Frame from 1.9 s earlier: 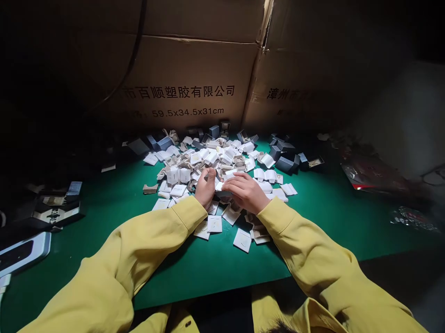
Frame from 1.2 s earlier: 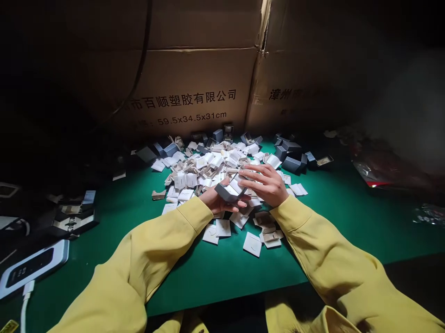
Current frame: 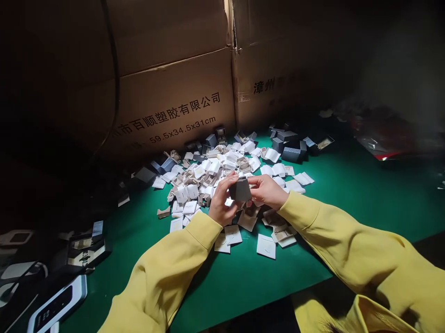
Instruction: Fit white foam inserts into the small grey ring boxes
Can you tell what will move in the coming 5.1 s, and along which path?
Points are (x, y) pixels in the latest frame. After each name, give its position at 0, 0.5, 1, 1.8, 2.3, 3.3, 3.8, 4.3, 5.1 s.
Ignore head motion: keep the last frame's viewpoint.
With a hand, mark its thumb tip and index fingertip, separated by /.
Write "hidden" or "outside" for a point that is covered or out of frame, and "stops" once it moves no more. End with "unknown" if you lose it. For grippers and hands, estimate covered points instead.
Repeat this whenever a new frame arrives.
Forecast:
grey ring box: (241, 190) (247, 199) (236, 184) (294, 137) (297, 135) hidden hidden hidden hidden
left hand: (241, 201)/(238, 181) (246, 205)/(245, 192) (242, 198)/(233, 174) (305, 149)/(294, 135) (308, 139)/(300, 129) (208, 152)/(201, 143) (145, 196)/(139, 194) (116, 211)/(89, 208) (100, 208)/(76, 202)
right hand: (240, 193)/(237, 192) (243, 192)/(243, 193) (245, 192)/(235, 173) (297, 166)/(289, 163) (296, 159)/(291, 157) (291, 160)/(281, 152) (260, 181)/(256, 176) (256, 179)/(251, 175) (256, 180)/(250, 176)

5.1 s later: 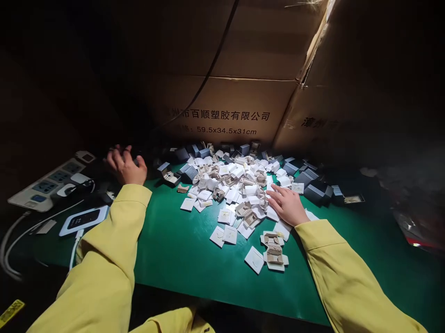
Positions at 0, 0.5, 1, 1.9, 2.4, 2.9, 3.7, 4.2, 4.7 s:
grey ring box: hidden hidden (165, 155) (196, 161) (245, 181) (240, 180) (242, 184) stops
open grey ring box: hidden (158, 177) (174, 181) stops
open grey ring box: hidden (147, 175) (157, 185) stops
left hand: (146, 160)/(133, 148) (147, 154)/(153, 156) (168, 156)/(169, 157) (195, 171)/(190, 161) (241, 172)/(253, 180) (233, 171)/(250, 177) (235, 176)/(251, 184) (236, 176)/(253, 183) (239, 177)/(255, 185)
right hand: (270, 198)/(266, 193) (269, 198)/(266, 193) (269, 197)/(265, 193) (270, 197)/(266, 191) (280, 189)/(278, 185) (249, 205)/(250, 206) (278, 191)/(275, 193) (292, 183)/(282, 180) (291, 188)/(287, 189)

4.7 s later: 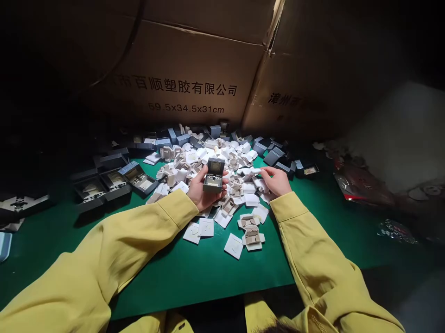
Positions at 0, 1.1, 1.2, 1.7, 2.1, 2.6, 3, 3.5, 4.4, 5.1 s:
grey ring box: (214, 176) (216, 176) (215, 175) (231, 188) (231, 189) (232, 191) (234, 190) (233, 191) (231, 189) (219, 180)
white foam ring insert: (263, 184) (259, 184) (260, 186) (244, 176) (232, 188) (231, 190) hidden hidden hidden (219, 185)
left hand: (208, 166)/(227, 173) (209, 167)/(228, 173) (207, 166)/(226, 171) (227, 178)/(236, 182) (229, 181)/(234, 184) (230, 182)/(235, 183) (231, 184)/(236, 182) (229, 184)/(236, 181) (231, 191)/(235, 180) (216, 177)/(225, 176)
right hand: (261, 170)/(258, 172) (265, 194)/(258, 190) (268, 187)/(265, 188) (247, 175)/(249, 178) (234, 193)/(229, 195) (235, 196)/(235, 201) (233, 196)/(233, 201) (236, 199)/(228, 201) (234, 191)/(233, 193) (244, 183)/(241, 187)

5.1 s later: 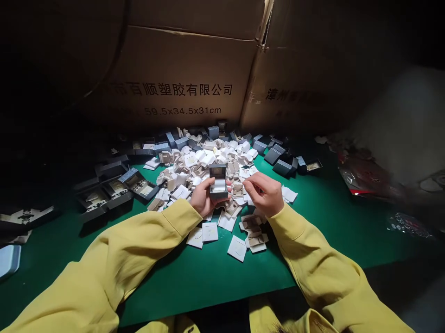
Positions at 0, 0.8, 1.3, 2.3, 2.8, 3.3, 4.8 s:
grey ring box: (218, 182) (212, 179) (208, 176) (206, 174) (213, 177) (228, 186) (233, 195)
white foam ring insert: (219, 187) (214, 182) (211, 179) (209, 177) (214, 181) (226, 191) (232, 199)
flat white square lid pad: (210, 232) (210, 232) (210, 232) (206, 233) (221, 206) (235, 181) (237, 185)
left hand: (215, 179)/(225, 177) (211, 176)/(222, 175) (207, 174)/(219, 172) (206, 173)/(216, 170) (209, 174)/(222, 174) (223, 179)/(234, 179) (229, 189)/(238, 185)
right hand: (244, 184)/(241, 188) (234, 198)/(227, 196) (221, 219)/(215, 209) (220, 291)/(198, 266) (233, 194)/(228, 180) (241, 182)/(240, 179) (244, 185)/(242, 183)

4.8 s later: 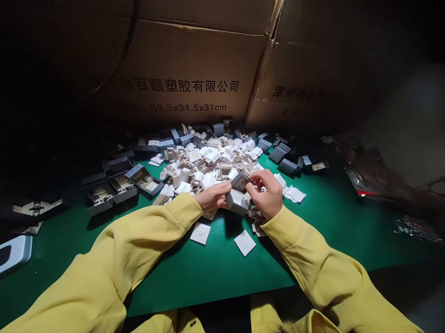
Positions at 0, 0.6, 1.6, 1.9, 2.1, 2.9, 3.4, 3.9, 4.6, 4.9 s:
grey ring box: (238, 192) (225, 185) (219, 183) (214, 180) (218, 181) (222, 186) (223, 185) (225, 189) (224, 196) (222, 197)
white foam ring insert: (236, 196) (225, 190) (218, 187) (216, 183) (219, 185) (223, 191) (223, 190) (226, 193) (225, 199) (223, 201)
flat white square lid pad: (242, 182) (227, 176) (223, 174) (220, 171) (221, 172) (226, 176) (227, 176) (230, 178) hidden hidden
left hand: (234, 187)/(243, 183) (227, 175)/(234, 178) (220, 170)/(230, 174) (215, 168)/(228, 173) (220, 169)/(231, 175) (226, 174)/(236, 183) (225, 174)/(236, 183) (230, 176)/(238, 186) (231, 184)/(231, 182) (230, 186)/(226, 178)
right hand: (250, 182)/(248, 181) (245, 198)/(246, 198) (247, 182)/(246, 173) (242, 188)/(240, 174) (244, 186)/(242, 170) (242, 189)/(239, 175) (244, 190)/(238, 176) (242, 190)/(236, 176) (245, 184)/(244, 169) (244, 185)/(243, 169)

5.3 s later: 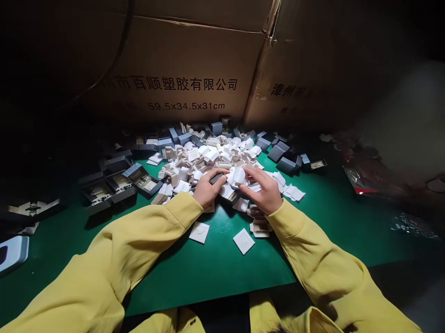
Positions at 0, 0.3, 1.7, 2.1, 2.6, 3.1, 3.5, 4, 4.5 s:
left hand: (226, 177)/(228, 174) (226, 177)/(226, 176) (236, 188)/(229, 181) (236, 188)/(230, 181) (234, 185)/(229, 180) (229, 180)/(225, 179) (228, 179)/(224, 177) (218, 173)/(221, 174) (229, 181)/(227, 179)
right hand: (242, 184)/(242, 168) (235, 192)/(233, 176) (235, 196)/(230, 184) (236, 196)/(233, 192) (235, 196)/(230, 191) (238, 197)/(228, 190) (236, 198)/(228, 191) (236, 194)/(229, 192) (230, 198)/(230, 186)

